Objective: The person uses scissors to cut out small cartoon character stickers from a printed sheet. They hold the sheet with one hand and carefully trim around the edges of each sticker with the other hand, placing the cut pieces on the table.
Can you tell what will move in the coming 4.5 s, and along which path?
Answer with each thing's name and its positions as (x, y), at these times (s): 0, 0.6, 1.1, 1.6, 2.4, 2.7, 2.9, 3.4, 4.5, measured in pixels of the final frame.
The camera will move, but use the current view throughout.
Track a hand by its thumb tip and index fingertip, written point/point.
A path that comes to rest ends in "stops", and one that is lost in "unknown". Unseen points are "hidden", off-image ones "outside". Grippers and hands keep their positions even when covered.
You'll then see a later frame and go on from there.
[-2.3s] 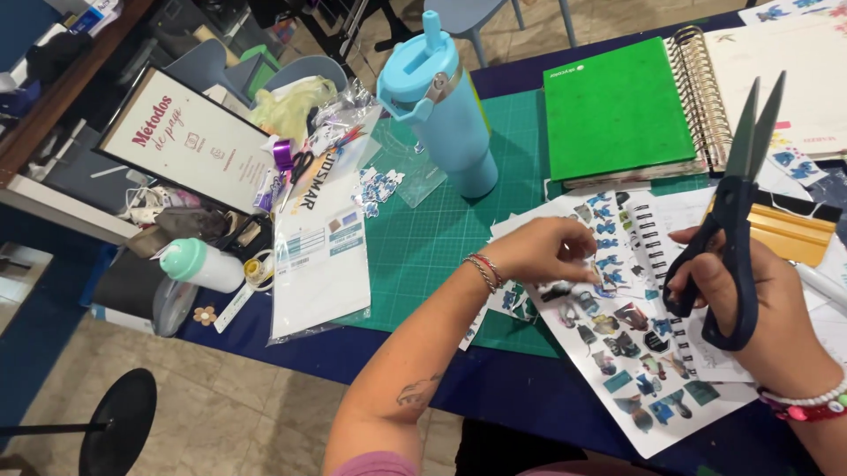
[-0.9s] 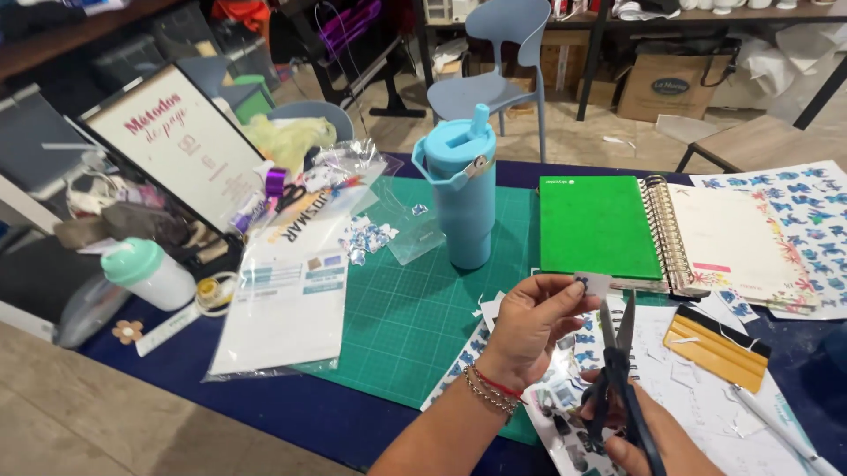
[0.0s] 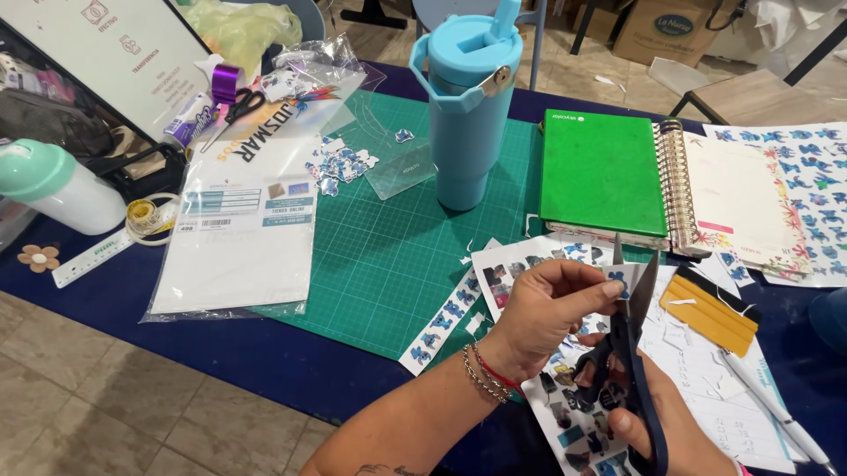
left hand: (616, 289)/(604, 286) (615, 293)/(602, 285) (608, 283)/(604, 278) (610, 287)/(606, 278) (610, 286)/(608, 279) (604, 282)/(602, 269) (601, 278)/(601, 267) (615, 291)/(611, 280) (612, 291)/(610, 280)
right hand: (617, 409)/(583, 341) (624, 400)/(594, 349) (623, 400)/(595, 356) (625, 405)/(586, 350) (626, 404)/(597, 358) (623, 405)/(592, 364) (619, 407)/(591, 366) (627, 405)/(606, 367) (630, 408)/(596, 353)

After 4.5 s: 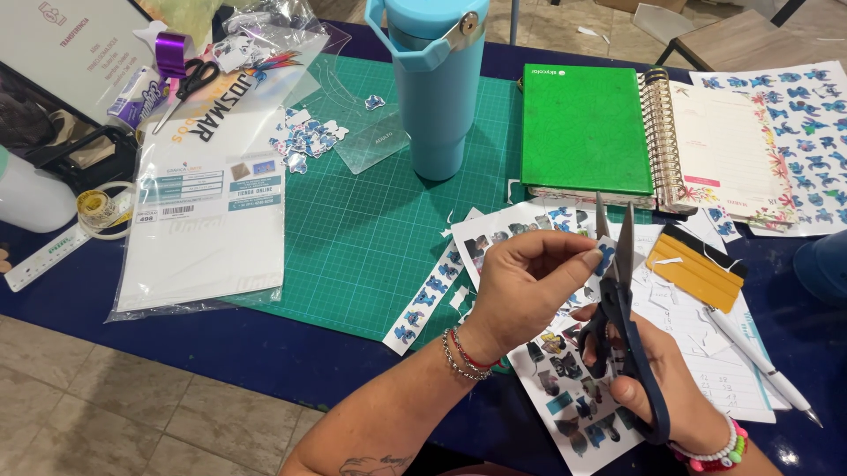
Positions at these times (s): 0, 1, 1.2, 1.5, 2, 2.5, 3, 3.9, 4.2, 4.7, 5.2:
small blue cartoon sticker: (603, 257) (601, 254) (595, 252) (600, 243) (596, 241) (600, 247) (602, 244) (588, 240) (591, 244) (579, 242) (587, 249)
left hand: (596, 259)/(594, 248) (592, 255)/(593, 245) (586, 250)/(589, 241) (599, 263)/(588, 234) (590, 255)/(587, 234) (592, 260)/(590, 240) (592, 261)/(588, 240) (573, 244)/(572, 231) (577, 248)/(576, 234) (566, 238)/(566, 227) (577, 247)/(576, 235)
right hand: (617, 379)/(581, 322) (629, 375)/(593, 324) (638, 374)/(600, 324) (643, 371)/(603, 324) (641, 374)/(599, 324) (640, 375)/(598, 323) (634, 373)/(595, 325) (631, 377)/(588, 328) (634, 377)/(589, 325) (625, 383)/(589, 341) (630, 384)/(599, 356)

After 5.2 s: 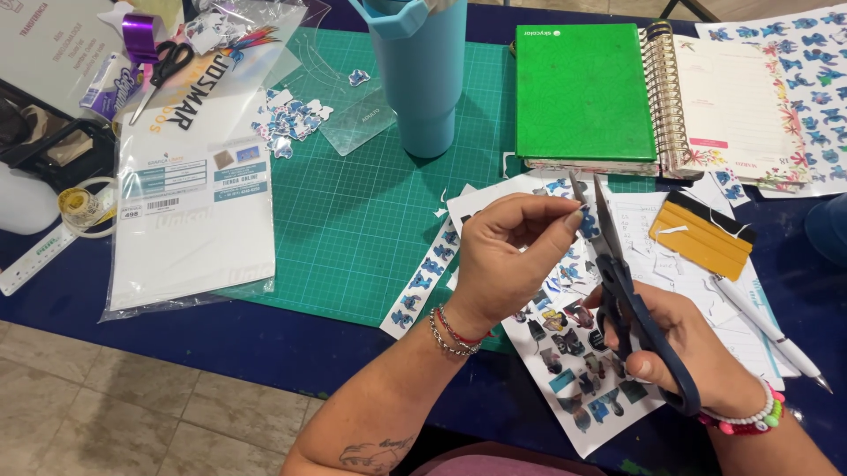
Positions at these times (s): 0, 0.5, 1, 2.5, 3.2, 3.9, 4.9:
large dark-handled scissors: (617, 278) (618, 280) (616, 278) (617, 277) (617, 278) (618, 277) (627, 252)
small blue cartoon sticker: (588, 222) (596, 229) (589, 227) (596, 222) (589, 220) (595, 230) (299, 118)
left hand: (577, 221)/(575, 207) (582, 227)/(582, 215) (578, 226)/(575, 210) (597, 242)/(582, 211) (584, 231)/(586, 204) (587, 238)/(588, 220) (299, 126)/(302, 114)
right hand: (635, 361)/(603, 332) (635, 362)/(589, 314) (633, 360)/(601, 330) (619, 354)/(588, 308) (623, 359)/(590, 306) (623, 358)/(585, 301) (612, 299)/(584, 271)

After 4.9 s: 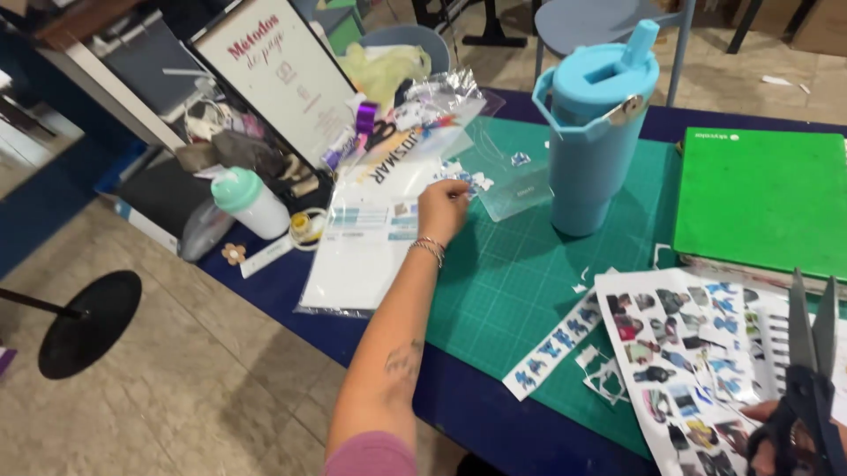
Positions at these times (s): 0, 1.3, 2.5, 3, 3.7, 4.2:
large dark-handled scissors: (807, 390) outside outside outside outside outside
wide strip of blue cartoon stickers: (725, 324) (700, 319) (685, 331) (825, 354) (816, 342) outside
left hand: (467, 197)/(471, 188) (744, 389)/(725, 361) (728, 374)/(733, 359) (798, 447)/(792, 345) outside outside
right hand: (779, 442)/(741, 397) outside outside outside outside outside

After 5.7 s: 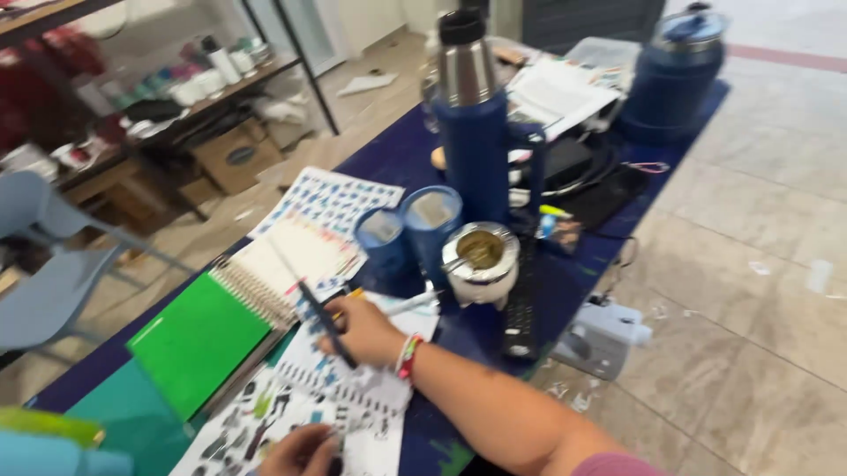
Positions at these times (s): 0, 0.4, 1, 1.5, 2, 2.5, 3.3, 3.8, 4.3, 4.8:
wide strip of blue cartoon stickers: (307, 312) (302, 319) (313, 342) (311, 341) (315, 342) stops
left hand: (334, 447)/(332, 433) (281, 399)/(273, 388) outside/(321, 472) outside outside (311, 466)/(295, 453) (332, 474)/(310, 451) (341, 475)/(329, 468) outside outside
right hand: (317, 350)/(324, 312) (314, 347)/(315, 324) (317, 351)/(321, 331) stops

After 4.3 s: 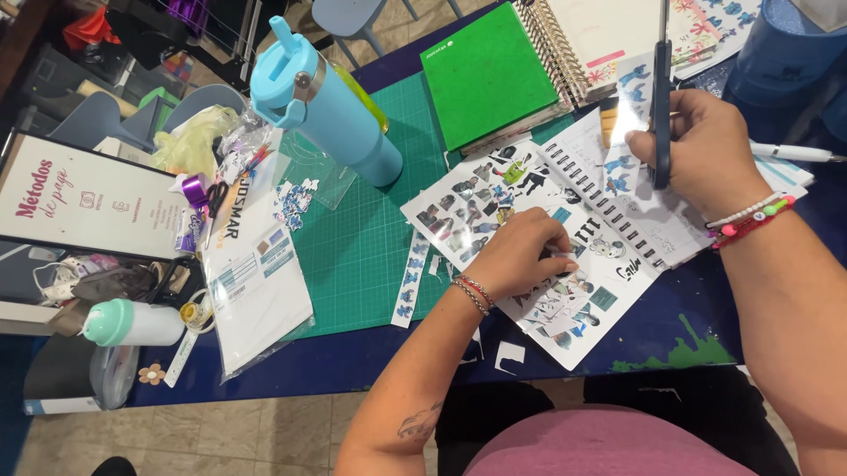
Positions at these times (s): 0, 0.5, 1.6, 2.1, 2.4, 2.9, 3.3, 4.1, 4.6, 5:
large dark-handled scissors: (662, 86) (663, 85) (654, 83) (656, 82) (656, 83) (656, 91) (659, 86) (571, 185) (567, 158) (563, 164)
wide strip of blue cartoon stickers: (626, 128) (628, 130) (620, 130) (620, 128) (619, 130) (619, 133) (623, 130) (554, 208) (530, 223) (530, 223)
bunch of white paper trimmings: (549, 311) (549, 311) (549, 311) (557, 318) (643, 332) (654, 365) (654, 365) (654, 365) hidden hidden
left hand: (575, 268)/(562, 257) (486, 213)/(490, 214) (565, 214)/(560, 183) (606, 253)/(598, 211) (639, 346)/(656, 290) (568, 323)/(570, 263) (671, 378)/(645, 280) (482, 214)/(474, 192) (489, 203)/(481, 199) (489, 208)/(483, 201)
right hand: (630, 138)/(646, 120) (631, 141)/(646, 120) (624, 142)/(639, 120) (627, 140)/(642, 122) (626, 137)/(644, 122) (622, 140)/(641, 123) (626, 137)/(643, 119) (573, 219)/(573, 191) (566, 200)/(581, 157) (562, 207)/(572, 167)

